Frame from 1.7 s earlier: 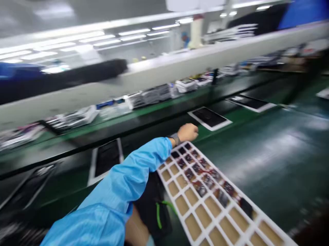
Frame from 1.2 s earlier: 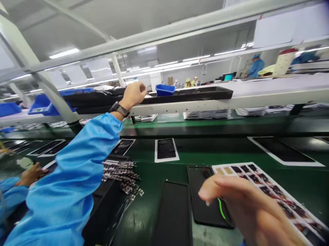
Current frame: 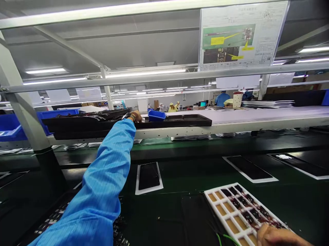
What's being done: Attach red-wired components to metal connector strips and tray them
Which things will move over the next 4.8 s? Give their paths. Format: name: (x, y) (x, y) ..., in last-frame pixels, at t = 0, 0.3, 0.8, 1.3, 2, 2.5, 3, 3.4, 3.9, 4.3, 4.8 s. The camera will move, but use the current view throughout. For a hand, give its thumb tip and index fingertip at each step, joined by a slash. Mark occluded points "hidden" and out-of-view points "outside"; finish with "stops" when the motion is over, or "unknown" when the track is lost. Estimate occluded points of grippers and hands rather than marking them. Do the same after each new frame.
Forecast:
antistatic bag with white label: hidden (137, 103) (187, 191) (204, 231) outside outside outside outside outside outside outside
left hand: (146, 118)/(143, 118) (144, 108)/(139, 107) (193, 182)/(182, 191) (146, 120)/(145, 125) outside/(173, 227) (162, 240)/(161, 237) outside outside outside (155, 242)/(153, 240) (155, 238)/(153, 236)

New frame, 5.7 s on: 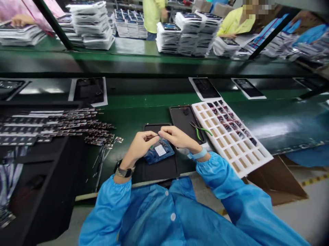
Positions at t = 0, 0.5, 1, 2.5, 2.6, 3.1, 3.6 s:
antistatic bag with white label: (159, 150) (158, 148) (141, 140) (159, 139) (160, 140) (158, 139) (167, 132)
bunch of red-wired components: hidden hidden hidden hidden hidden (159, 142) (159, 149)
left hand: (161, 137)/(161, 140) (159, 135)/(160, 139) (134, 134)/(136, 136) (155, 142)/(157, 137) (155, 142)/(156, 136) (153, 137)/(156, 137) (149, 143)/(154, 140)
right hand: (158, 132)/(167, 138) (155, 130)/(164, 137) (185, 115)/(185, 125) (165, 136)/(163, 136) (165, 134)/(163, 134) (162, 134)/(160, 135) (175, 129)/(176, 134)

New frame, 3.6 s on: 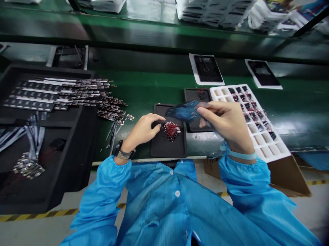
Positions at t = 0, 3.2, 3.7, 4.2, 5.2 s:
metal connector strip: hidden hidden hidden (116, 128) (130, 114)
left hand: (162, 124)/(167, 121) (235, 139)/(239, 132) (138, 120)/(134, 119) (116, 130)/(118, 125) (128, 117)/(130, 114)
right hand: (197, 109)/(196, 116) (243, 146)/(235, 148) unknown

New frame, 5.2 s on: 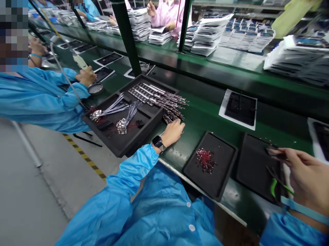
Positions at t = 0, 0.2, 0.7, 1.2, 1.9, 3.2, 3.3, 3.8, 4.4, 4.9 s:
metal connector strip: (182, 130) (184, 130) (219, 130) (174, 134) (232, 139) (228, 138) (229, 139) (231, 143) (234, 143) (217, 121)
small red-wired component: hidden (247, 143) (222, 140) (222, 144) (226, 145) (222, 145) (222, 145) (225, 146) (224, 146) (218, 148)
left hand: (180, 131)/(181, 129) (181, 129)/(185, 129) (210, 126)/(203, 125) (168, 136)/(162, 133) (227, 141)/(219, 137) (226, 144)/(217, 140) (226, 144)/(217, 140) (228, 145)/(218, 142) (228, 144)/(218, 141) (213, 123)/(205, 121)

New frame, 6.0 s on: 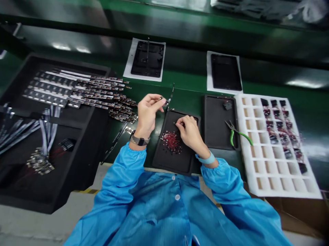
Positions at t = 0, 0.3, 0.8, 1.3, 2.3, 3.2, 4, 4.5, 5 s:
metal connector strip: (171, 96) (171, 94) (181, 113) (182, 123) (187, 125) (187, 127) (187, 127) (198, 111) (193, 66)
small red-wired component: (176, 122) (177, 118) (183, 117) (183, 124) (181, 132) (181, 136) (181, 134) (194, 117) (195, 74)
left hand: (167, 100)/(161, 98) (167, 100)/(160, 98) (178, 111)/(177, 106) (180, 122)/(182, 121) (181, 129)/(183, 130) (182, 134)/(183, 134) (182, 132)/(182, 132) (196, 113)/(199, 108) (195, 73)/(196, 70)
right hand: (178, 123)/(177, 126) (182, 118)/(181, 115) (187, 119)/(185, 117) (185, 125)/(181, 126) (181, 133)/(181, 136) (182, 138)/(183, 141) (182, 136)/(181, 136) (217, 108)/(212, 107) (225, 105)/(228, 102)

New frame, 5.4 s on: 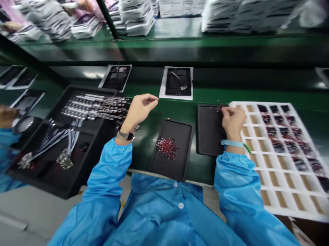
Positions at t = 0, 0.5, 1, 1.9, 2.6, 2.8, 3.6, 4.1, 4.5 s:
metal connector strip: hidden (128, 137) (129, 138) (145, 120) (183, 115) (183, 118) (182, 120) (182, 119) (183, 122)
small red-wired component: (220, 108) (226, 107) (187, 121) (173, 122) (177, 126) (176, 126) stops
left hand: (158, 103)/(159, 102) (131, 138)/(130, 134) (132, 139)/(131, 137) (133, 113)/(129, 110) (175, 123)/(171, 122) (176, 123)/(172, 123) (176, 125)/(171, 124) stops
right hand: (223, 110)/(221, 111) (229, 106)/(227, 108) (188, 121)/(187, 120) (178, 128)/(179, 130) (177, 128)/(178, 130) (177, 128)/(178, 131) (176, 129)/(177, 133) stops

